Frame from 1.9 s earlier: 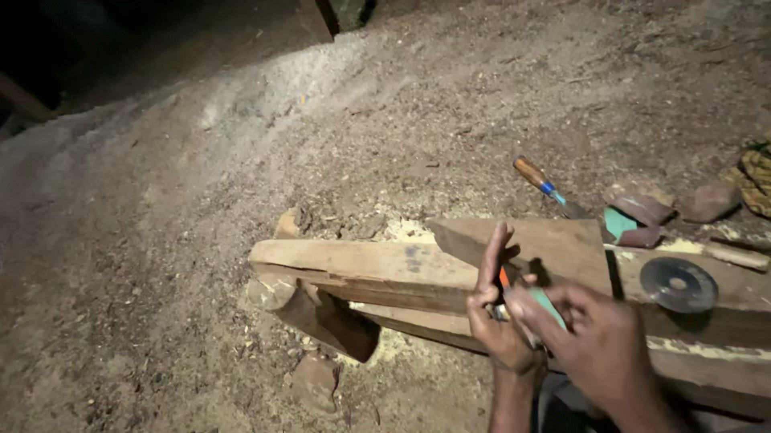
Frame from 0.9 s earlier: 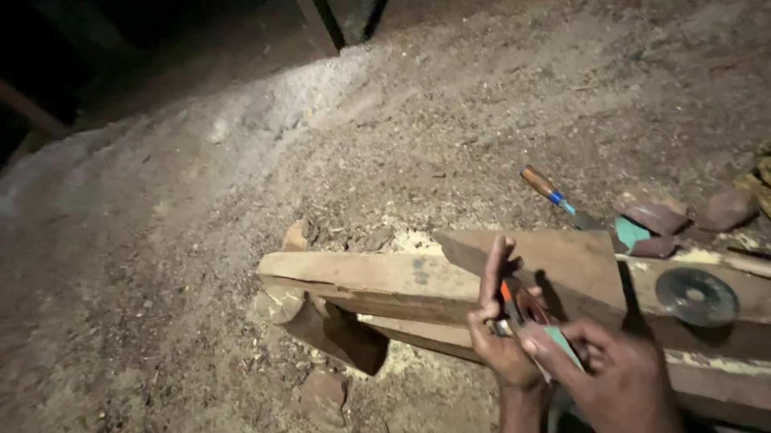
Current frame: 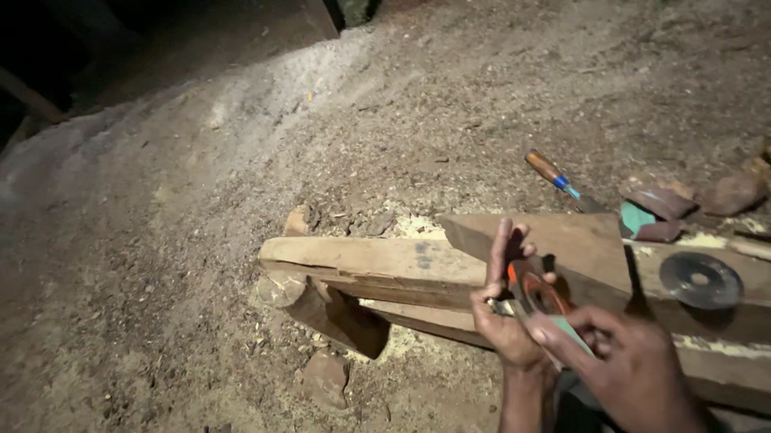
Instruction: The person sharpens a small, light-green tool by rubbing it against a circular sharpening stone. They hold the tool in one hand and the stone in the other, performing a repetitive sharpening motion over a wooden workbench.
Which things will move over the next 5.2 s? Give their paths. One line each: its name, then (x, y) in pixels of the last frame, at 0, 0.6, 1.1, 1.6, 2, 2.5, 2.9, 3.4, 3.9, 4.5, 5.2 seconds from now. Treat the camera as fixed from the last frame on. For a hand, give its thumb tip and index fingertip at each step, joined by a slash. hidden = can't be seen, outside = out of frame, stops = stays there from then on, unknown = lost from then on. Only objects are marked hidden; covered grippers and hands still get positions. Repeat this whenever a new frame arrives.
round orange and steel disc part: (532, 295) (535, 299) (535, 287) (533, 284) (525, 288) (529, 283) (522, 283) (520, 300) (499, 285) (496, 285) (502, 295)
folded green-backed sandpaper: (566, 334) (564, 343) (547, 312) (543, 309) (546, 318) (548, 303) (543, 301) (593, 310) (531, 300) (533, 296) (541, 313)
left hand: (479, 276)/(507, 215) (484, 271)/(510, 218) (492, 272)/(528, 219) (490, 275)/(529, 221) (483, 275)/(519, 220) (489, 278)/(527, 223) (481, 273)/(516, 216) (466, 272)/(500, 216) (465, 277)/(498, 225) (462, 285)/(499, 229) (457, 288)/(505, 231)
right hand: (542, 318)/(543, 313) (543, 333)/(533, 315) (540, 322)/(549, 310) (536, 325)/(538, 314) (533, 328)/(545, 318) (540, 328)/(548, 319) (539, 307)/(541, 298) (583, 301)/(579, 284) (524, 308)/(528, 293) stops

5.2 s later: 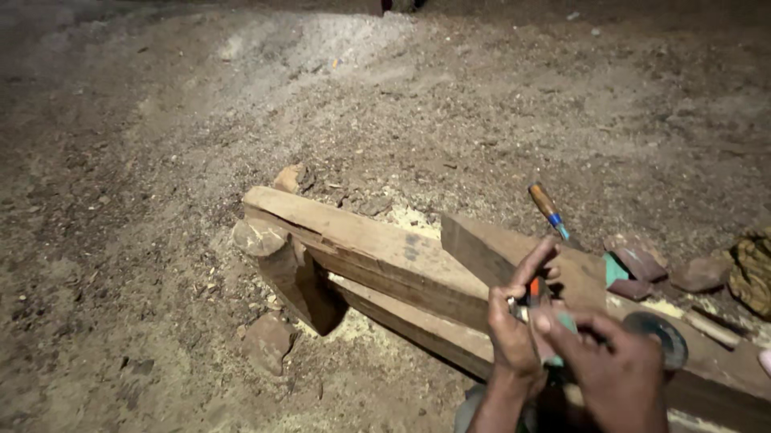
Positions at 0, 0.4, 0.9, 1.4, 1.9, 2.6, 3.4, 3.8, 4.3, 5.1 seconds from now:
round orange and steel disc part: (534, 301) (540, 302) (541, 304) (545, 317) (539, 310) (541, 318) (540, 303) (549, 317) (547, 300) (543, 310)
folded green-backed sandpaper: (559, 328) (567, 330) (565, 346) (587, 336) (564, 343) (564, 359) (566, 338) (568, 351) (567, 328) (563, 349)
left hand: (495, 281)/(550, 243) (500, 283)/(555, 245) (498, 276)/(559, 238) (505, 278)/(554, 241) (510, 277)/(556, 244) (507, 278)/(554, 250) (516, 283)/(567, 253) (516, 277)/(568, 246) (516, 282)/(566, 247) (507, 277)/(557, 244)
right hand: (552, 317)/(554, 305) (555, 319)/(560, 312) (557, 326)/(561, 314) (576, 337)/(577, 327) (548, 332)/(552, 315) (545, 335)/(548, 319) (541, 336)/(549, 322) (557, 333)/(561, 315) (548, 333)/(554, 316) (549, 329)/(556, 316)

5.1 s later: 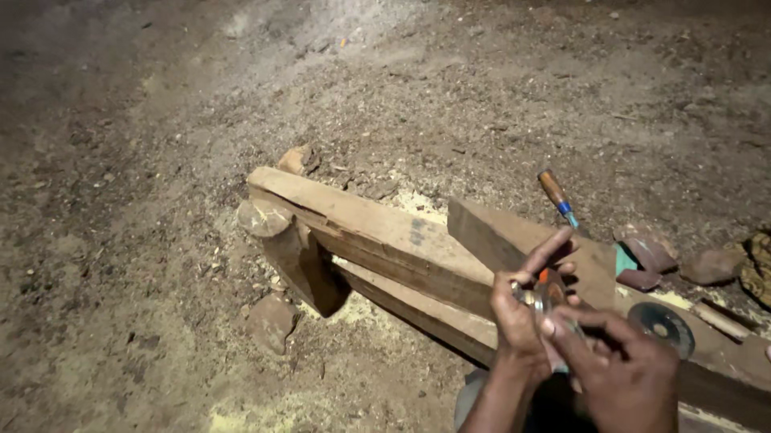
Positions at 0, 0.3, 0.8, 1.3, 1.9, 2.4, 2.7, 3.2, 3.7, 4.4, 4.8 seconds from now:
round orange and steel disc part: (547, 297) (541, 292) (532, 285) (530, 285) (529, 290) (536, 288) (528, 288) (535, 293) (529, 292) stops
folded green-backed sandpaper: (566, 337) (562, 329) (560, 307) (565, 298) (565, 295) (570, 301) (563, 296) (570, 316) (564, 318) (561, 298) (560, 315)
left hand: (510, 264)/(563, 230) (510, 265)/(557, 228) (510, 270)/(556, 228) (506, 269)/(552, 229) (502, 268)/(554, 230) (503, 268)/(550, 230) (506, 269)/(549, 230) (495, 267)/(547, 231) (494, 265)/(548, 227) (501, 274)/(545, 236) (499, 267)/(546, 232)
right hand: (552, 316)/(560, 304) (552, 309)/(561, 299) (549, 301)/(555, 289) (548, 300)/(554, 290) (551, 296)/(562, 287) (551, 295)/(557, 284) (550, 297)/(560, 288) (547, 294)/(560, 285) (552, 288)/(560, 276) (544, 300)/(548, 288) (544, 295)/(552, 283)

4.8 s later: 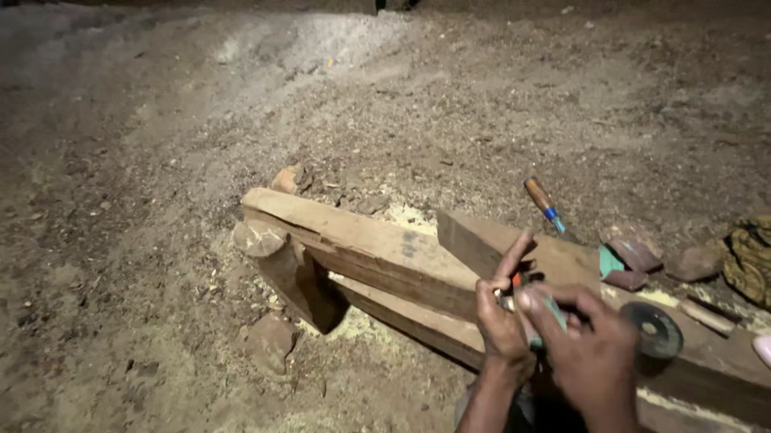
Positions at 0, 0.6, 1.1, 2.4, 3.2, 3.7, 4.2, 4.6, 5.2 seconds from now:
round orange and steel disc part: (516, 291) (515, 291) (539, 310) (528, 299) (523, 305) (521, 297) stops
folded green-backed sandpaper: (548, 315) (552, 317) (604, 281) (564, 318) (565, 340) (558, 310) (562, 317) (555, 309) (559, 306)
left hand: (488, 272)/(531, 235) (491, 272)/(531, 233) (496, 275)/(530, 231) (496, 268)/(533, 227) (500, 271)/(529, 233) (503, 277)/(531, 237) (505, 276)/(526, 239) (505, 282)/(530, 239) (523, 281)/(529, 244)
right hand: (531, 297)/(539, 285) (532, 304)/(543, 289) (601, 271)/(590, 266) (544, 318)/(541, 310) (541, 309)/(540, 308) (540, 309)/(537, 304) (539, 306)/(535, 306) (540, 310)/(541, 311) (542, 304)/(542, 302)

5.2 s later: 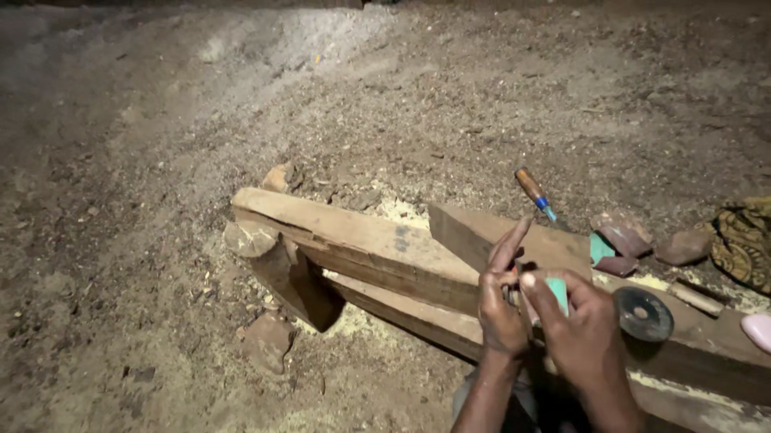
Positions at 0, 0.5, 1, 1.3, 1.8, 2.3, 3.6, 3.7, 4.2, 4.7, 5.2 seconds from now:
round orange and steel disc part: (514, 289) (516, 284) (510, 295) (509, 297) (508, 285) (513, 284) (494, 280) (485, 281) (496, 291) (497, 285) (509, 288)
folded green-backed sandpaper: (552, 296) (554, 294) (549, 340) (543, 344) (534, 312) (544, 316) (532, 304) (525, 305) (533, 324) (525, 312) (538, 328)
left hand: (516, 272)/(522, 235) (507, 266)/(521, 223) (481, 260)/(512, 219) (475, 264)/(510, 225) (479, 268)/(515, 229) (479, 265)/(516, 224) (467, 264)/(494, 225) (463, 262)/(491, 222) (465, 263)/(494, 222) (473, 271)/(500, 225) (476, 264)/(506, 217)
right hand: (535, 294)/(535, 293) (537, 299)/(537, 300) (527, 311)/(528, 303) (518, 315)/(519, 302) (515, 318)/(523, 303) (514, 306)/(525, 290) (509, 305)/(515, 291) (507, 305)/(515, 290) (506, 300)/(514, 288) (507, 319)/(511, 303) (508, 312)/(516, 295)

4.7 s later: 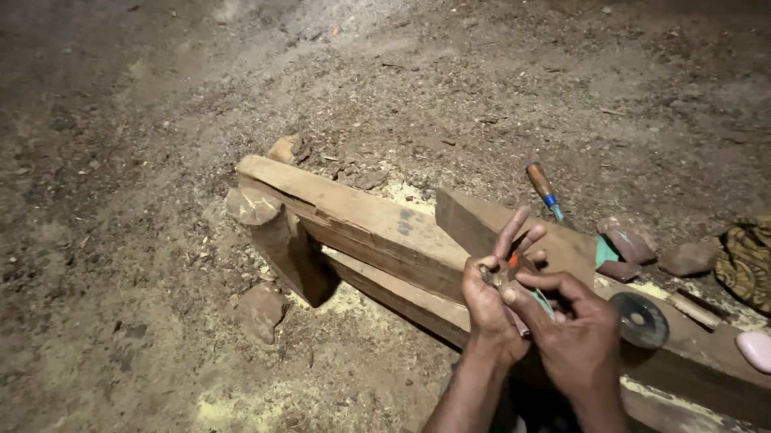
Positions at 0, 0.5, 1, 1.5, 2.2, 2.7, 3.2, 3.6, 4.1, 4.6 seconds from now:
round orange and steel disc part: (513, 275) (526, 280) (519, 277) (520, 268) (524, 277) (523, 266) (525, 273) (516, 287) (538, 286) (520, 271)
folded green-backed sandpaper: (538, 306) (551, 322) (546, 313) (547, 295) (548, 317) (547, 296) (549, 307) (566, 278) (632, 272) (626, 259)
left hand: (490, 258)/(522, 215) (495, 252)/(530, 207) (494, 255)/(528, 211) (498, 256)/(532, 212) (500, 247)/(531, 206) (501, 251)/(530, 207) (493, 251)/(517, 206) (482, 249)/(509, 201) (472, 254)/(534, 201) (450, 244)/(525, 202)
right hand: (519, 311)/(524, 295) (522, 303)/(532, 287) (522, 304)/(531, 285) (528, 305)/(534, 291) (525, 302)/(536, 287) (527, 305)/(534, 289) (525, 302)/(536, 290) (547, 281)/(559, 263) (649, 249)/(641, 259) (653, 240)/(642, 240)

